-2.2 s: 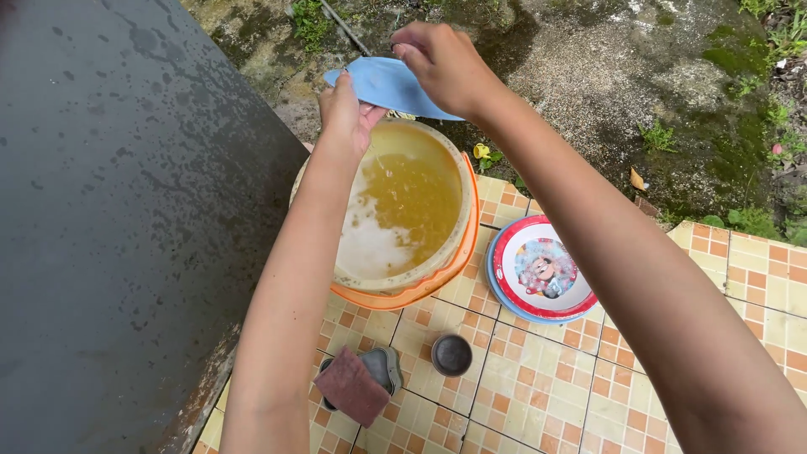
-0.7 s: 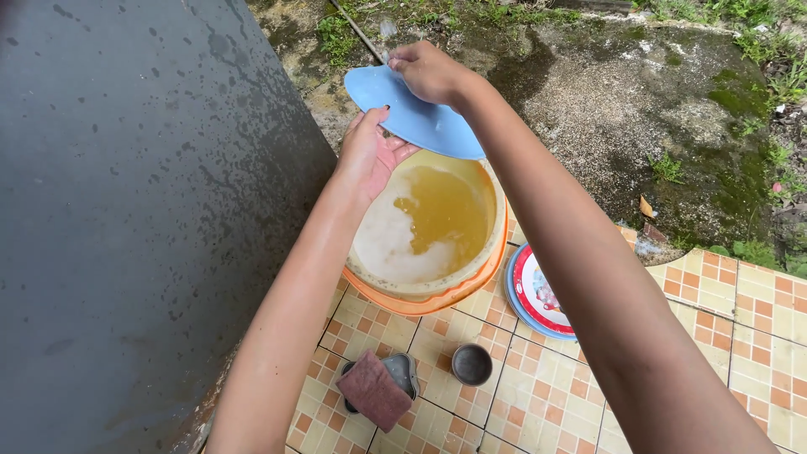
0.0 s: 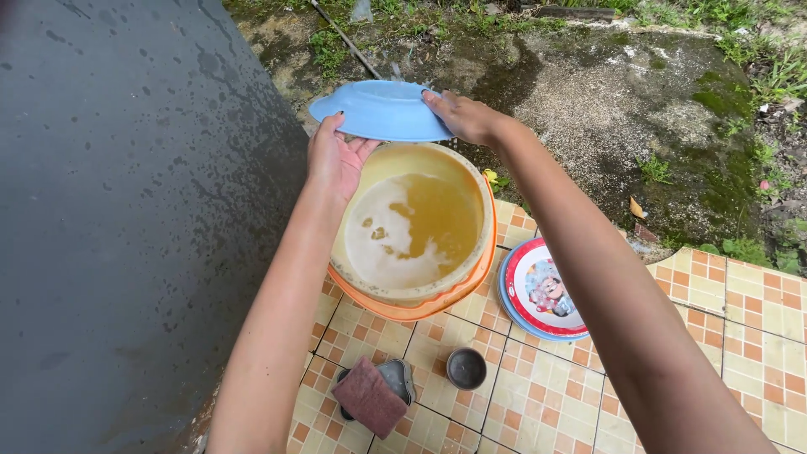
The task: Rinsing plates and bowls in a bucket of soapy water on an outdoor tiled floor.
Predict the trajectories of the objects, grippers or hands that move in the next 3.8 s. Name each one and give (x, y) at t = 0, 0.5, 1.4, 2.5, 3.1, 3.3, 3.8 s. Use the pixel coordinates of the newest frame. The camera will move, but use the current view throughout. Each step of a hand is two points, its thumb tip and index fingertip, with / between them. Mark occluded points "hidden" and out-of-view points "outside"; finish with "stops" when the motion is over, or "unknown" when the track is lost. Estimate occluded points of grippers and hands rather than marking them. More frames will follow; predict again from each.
light blue plastic plate: (383, 111) (411, 101) (417, 106) (364, 132) (321, 158) (318, 180) (358, 206)
left hand: (342, 114)/(343, 110) (372, 93)/(387, 82) (417, 103)/(411, 97) (334, 127)/(324, 119) (300, 168)/(302, 146) (293, 188)/(300, 165) (306, 232)/(307, 234)
right hand: (430, 90)/(440, 97) (346, 88)/(344, 88) (431, 100)/(425, 97) (463, 88)/(461, 94) (476, 95)/(474, 101) (480, 96)/(478, 104) (490, 94)/(507, 120)

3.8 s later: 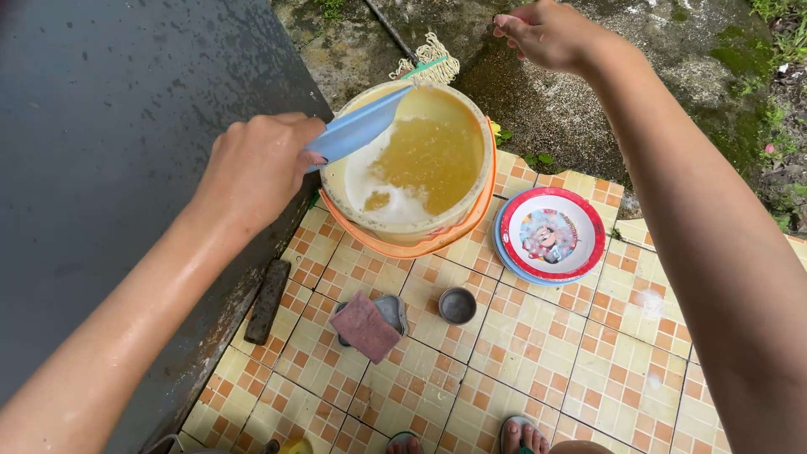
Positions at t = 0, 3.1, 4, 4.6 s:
light blue plastic plate: (357, 130) outside hidden hidden
white cartoon bowl with red rim: (552, 233) hidden (550, 238) (593, 211)
left hand: (304, 152)/(306, 154) (215, 447)/(200, 430) (347, 340)/(353, 319) (387, 282)/(398, 270)
right hand: (497, 19)/(513, 50) (330, 184)/(326, 178) (582, 258)/(601, 263) (636, 236)/(640, 227)

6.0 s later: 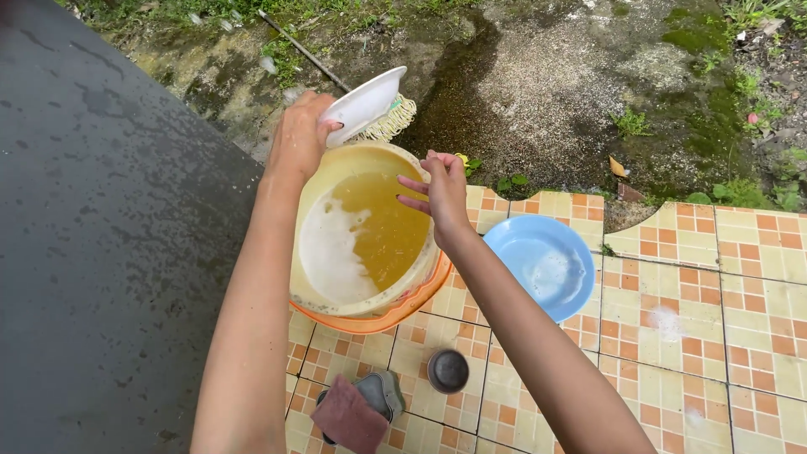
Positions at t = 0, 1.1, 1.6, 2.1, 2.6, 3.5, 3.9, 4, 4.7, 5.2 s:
white cartoon bowl with red rim: (363, 106) (314, 115) (375, 88) (378, 79) (343, 134) (350, 97) (342, 113) (343, 124) (305, 157) (346, 138)
left hand: (337, 125)/(336, 117) (307, 147)/(317, 139) (339, 113)/(342, 103) (333, 116)/(329, 116) (323, 160)/(329, 161) (325, 104)/(317, 97) (305, 117)/(296, 116) (303, 121)/(298, 120) (248, 158)/(249, 154) (305, 135)/(297, 131)
right hand: (427, 157)/(429, 160) (434, 155)/(435, 158) (443, 151)/(443, 160) (441, 154)/(440, 163) (433, 159)/(432, 166) (440, 156)/(436, 162) (440, 158)/(437, 164) (438, 157)/(436, 163) (424, 161)/(428, 157) (422, 162)/(431, 156)

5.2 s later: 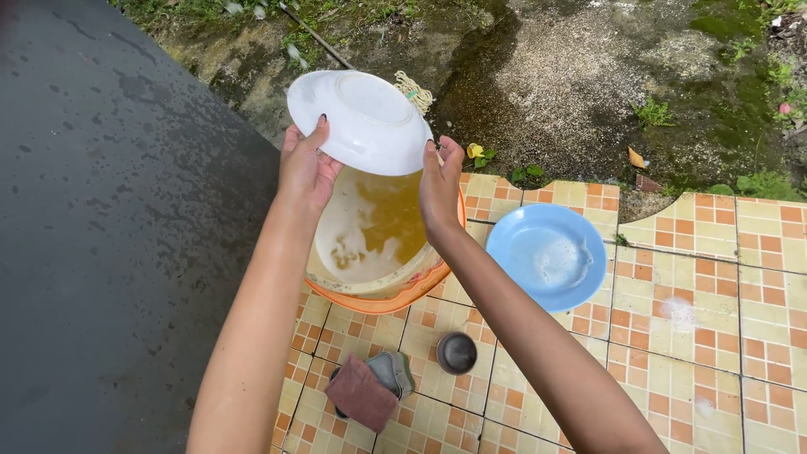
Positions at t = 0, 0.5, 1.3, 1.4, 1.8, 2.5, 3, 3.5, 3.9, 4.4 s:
white cartoon bowl with red rim: (361, 121) (367, 147) (319, 112) (329, 121) (299, 163) (289, 157) (334, 119) (358, 79) (353, 80) (265, 108)
left hand: (322, 119)/(315, 115) (321, 147)/(314, 147) (277, 118)/(270, 125) (285, 124)/(278, 131) (252, 163)/(246, 161) (268, 173)/(260, 158) (305, 103)/(303, 100) (342, 67)/(343, 40) (323, 106)/(351, 82) (275, 153)/(286, 151)
right hand: (433, 144)/(442, 140) (436, 152)/(454, 140) (409, 157)/(423, 142) (406, 157)/(420, 142) (395, 167)/(411, 146) (380, 176)/(395, 154) (385, 176)/(402, 155) (410, 173)/(428, 151) (394, 181)/(412, 160) (398, 185)/(414, 160)

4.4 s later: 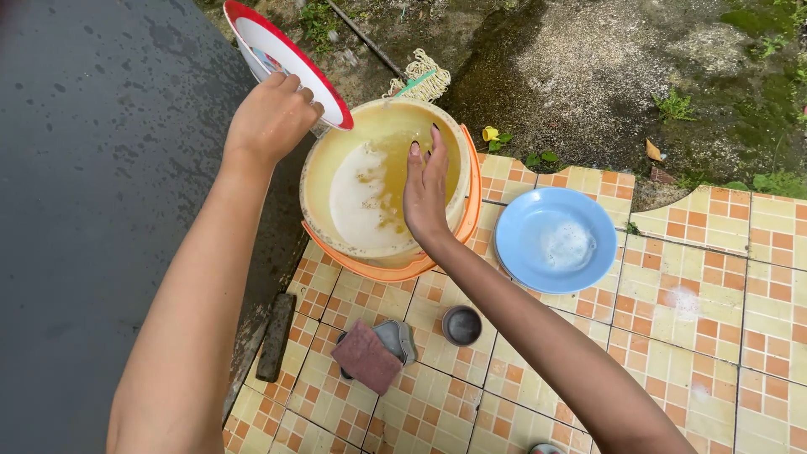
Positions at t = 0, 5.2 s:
light blue plastic plate: (556, 240) (522, 60)
right hand: (417, 148)/(433, 127) (558, 84)/(555, 80)

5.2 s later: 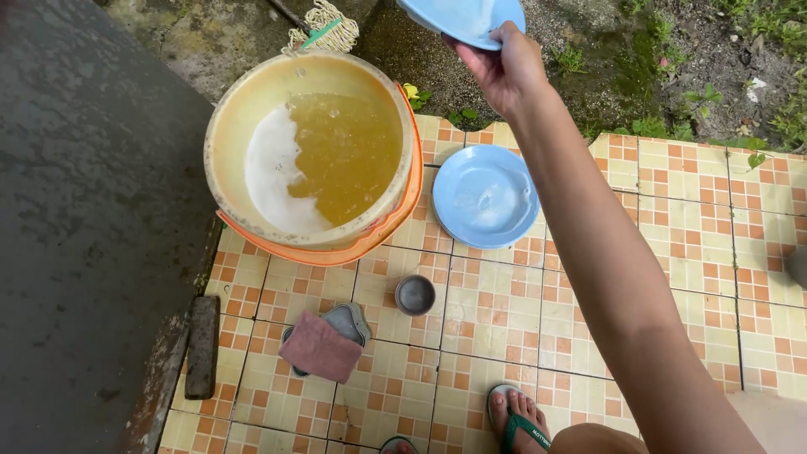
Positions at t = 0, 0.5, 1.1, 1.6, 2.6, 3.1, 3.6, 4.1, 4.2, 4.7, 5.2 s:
light blue plastic plate: (462, 10) (283, 80) (306, 10) (304, 7) (285, 60) (297, 27) (322, 15) (285, 4) (289, 7) outside outside
right hand: (489, 40)/(483, 35) (349, 96)/(361, 94) (420, 49)/(409, 67) (428, 49)/(418, 60) (373, 69)/(370, 70) (371, 54)/(381, 49) (386, 50)/(392, 43) (383, 50)/(392, 44) (382, 49)/(391, 42) (399, 45)/(408, 36) (399, 51)/(407, 42)

